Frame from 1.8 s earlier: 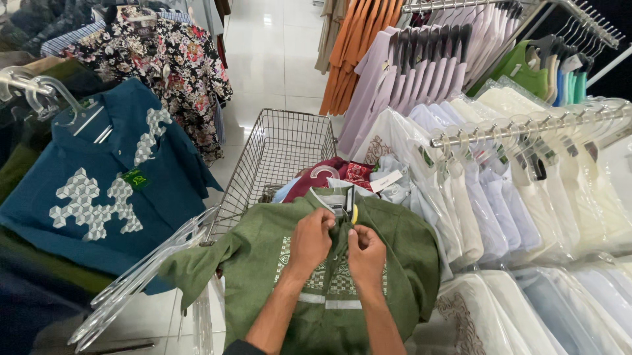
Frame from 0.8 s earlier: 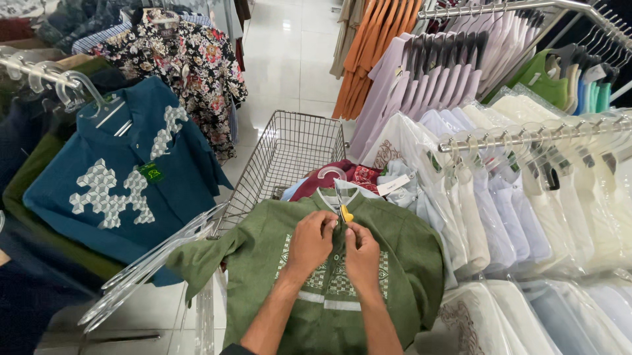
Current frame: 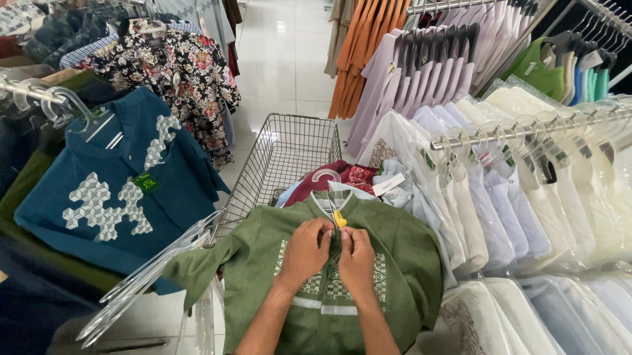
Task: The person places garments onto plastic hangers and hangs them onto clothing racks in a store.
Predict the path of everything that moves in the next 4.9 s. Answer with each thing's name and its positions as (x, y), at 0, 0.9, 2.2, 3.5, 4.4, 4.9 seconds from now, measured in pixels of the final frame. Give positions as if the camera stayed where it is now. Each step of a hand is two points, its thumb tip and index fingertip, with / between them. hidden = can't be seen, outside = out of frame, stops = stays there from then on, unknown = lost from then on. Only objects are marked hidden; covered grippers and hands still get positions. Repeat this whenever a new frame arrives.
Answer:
olive green patterned shirt on a clear hanger: (326, 283) (326, 283) (324, 311) outside outside outside
left hand: (329, 232)/(333, 230) (331, 230)/(334, 225) (296, 247)/(288, 229) outside unknown
right hand: (345, 233)/(339, 230) (349, 236)/(344, 230) (381, 245)/(376, 215) outside outside outside

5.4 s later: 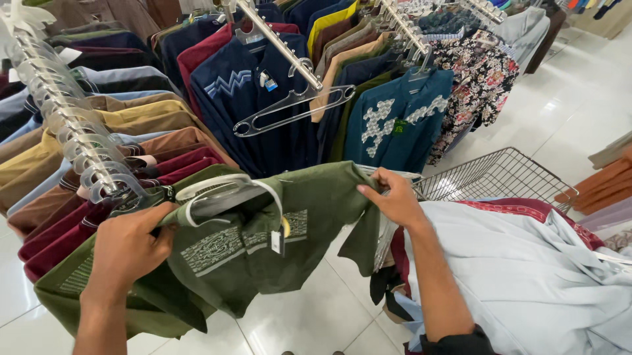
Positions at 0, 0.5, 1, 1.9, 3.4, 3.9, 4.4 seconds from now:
olive green patterned shirt on a clear hanger: (262, 242) (260, 252) (262, 248) (270, 257) (282, 250) (290, 255) (284, 244)
left hand: (163, 225)/(176, 219) (143, 252)/(159, 242) (151, 264)/(168, 245) (215, 250)/(203, 237) (146, 260)/(163, 264) (163, 297)/(148, 284) (238, 283)/(229, 276)
right hand: (360, 185)/(374, 190) (373, 182)/(372, 183) (360, 188)/(365, 183) (294, 189)/(316, 192) (317, 182)/(320, 176) (321, 184)/(325, 177) (313, 193)/(319, 186)

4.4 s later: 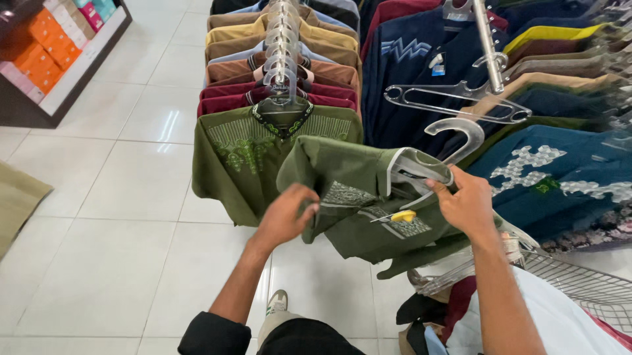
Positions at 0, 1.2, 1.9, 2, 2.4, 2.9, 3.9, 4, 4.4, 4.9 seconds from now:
olive green patterned shirt on a clear hanger: (370, 205) (349, 186) (347, 217) (353, 214) (383, 189) (399, 154) (413, 124) (420, 117) (427, 93) (427, 79)
left hand: (319, 207)/(316, 196) (313, 136)/(299, 138) (335, 185)/(337, 173) (342, 185)/(344, 177) (379, 174)/(376, 176) (398, 121)/(394, 122) (431, 85)/(427, 81) (439, 76)/(436, 72) (452, 37)/(449, 36) (438, 18)/(432, 17)
right hand: (427, 179)/(435, 176) (333, 259)/(332, 248) (429, 192)/(452, 165) (424, 184)/(433, 157) (420, 180)/(420, 171) (512, 141)/(507, 130) (524, 71)/(507, 72) (504, 76)/(494, 71) (483, 65)/(482, 65) (481, 29)/(480, 27)

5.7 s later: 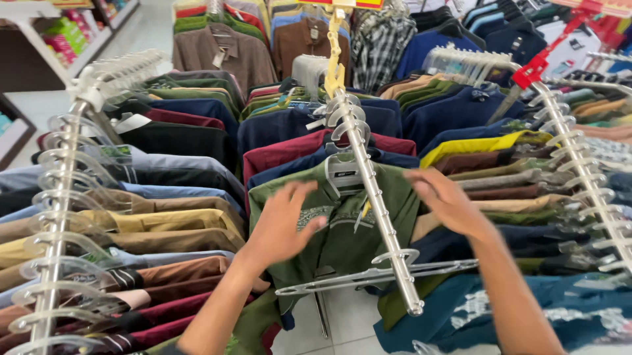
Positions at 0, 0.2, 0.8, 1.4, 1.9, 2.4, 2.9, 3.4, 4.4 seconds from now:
left hand: (325, 222)/(315, 187) (320, 285)/(314, 245) outside outside outside unknown
right hand: (412, 183)/(400, 175) (437, 262)/(424, 239) outside outside unknown

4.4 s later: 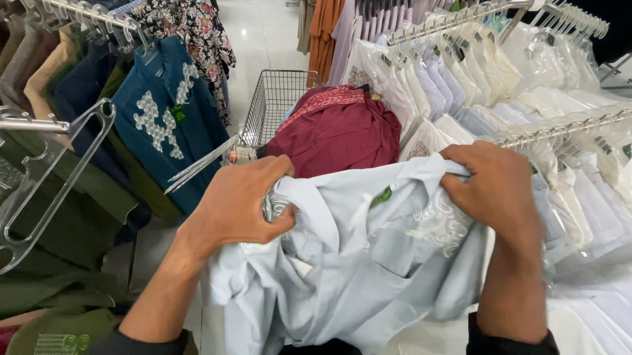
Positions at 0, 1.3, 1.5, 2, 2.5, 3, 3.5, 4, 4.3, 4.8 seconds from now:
light blue embroidered shirt: (346, 261) (341, 212) (334, 241) (331, 174) (327, 153) (329, 151) (335, 126) (326, 139) (325, 158) (324, 164)
left hand: (283, 208)/(284, 188) (274, 199)/(257, 201) (262, 214)/(244, 225) (273, 73)/(249, 81) (312, 112)/(302, 111) (298, 107)/(297, 108) (308, 88)/(307, 86) (258, 130)/(241, 128) (239, 130)/(232, 136) (201, 139)/(193, 133)
right hand: (455, 174)/(445, 159) (409, 158)/(410, 166) (406, 221)/(421, 215) (401, 86)/(417, 84) (375, 126)/(386, 118) (414, 102)/(411, 100) (417, 80)/(431, 69) (337, 133)/(336, 117) (337, 134)/(336, 118) (334, 139)/(334, 122)

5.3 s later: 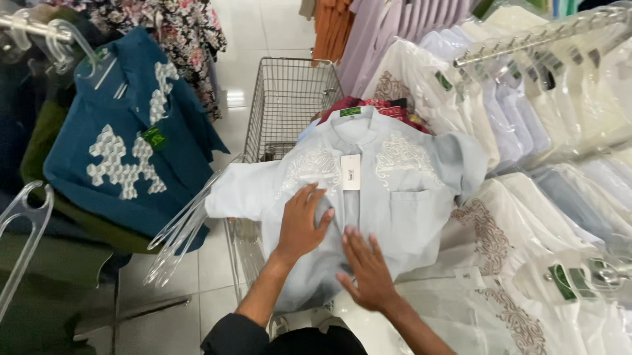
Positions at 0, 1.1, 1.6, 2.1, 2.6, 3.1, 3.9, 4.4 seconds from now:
light blue embroidered shirt: (351, 207) (351, 207) (351, 207) (351, 207) (352, 204) (367, 206) (359, 207) (359, 207)
left hand: (330, 208)/(324, 189) (375, 239)/(358, 213) (357, 306)/(348, 295) (382, 233)/(379, 212) (382, 229)/(377, 207) (385, 227)/(381, 207) (381, 227)/(380, 208) (380, 230)/(376, 211)
right hand: (340, 267)/(346, 233) (377, 245)/(377, 217) (399, 279)/(396, 265) (418, 211)/(413, 195) (449, 181)/(471, 166) (519, 123)/(529, 122) (406, 157)/(394, 142) (408, 115)/(412, 106)

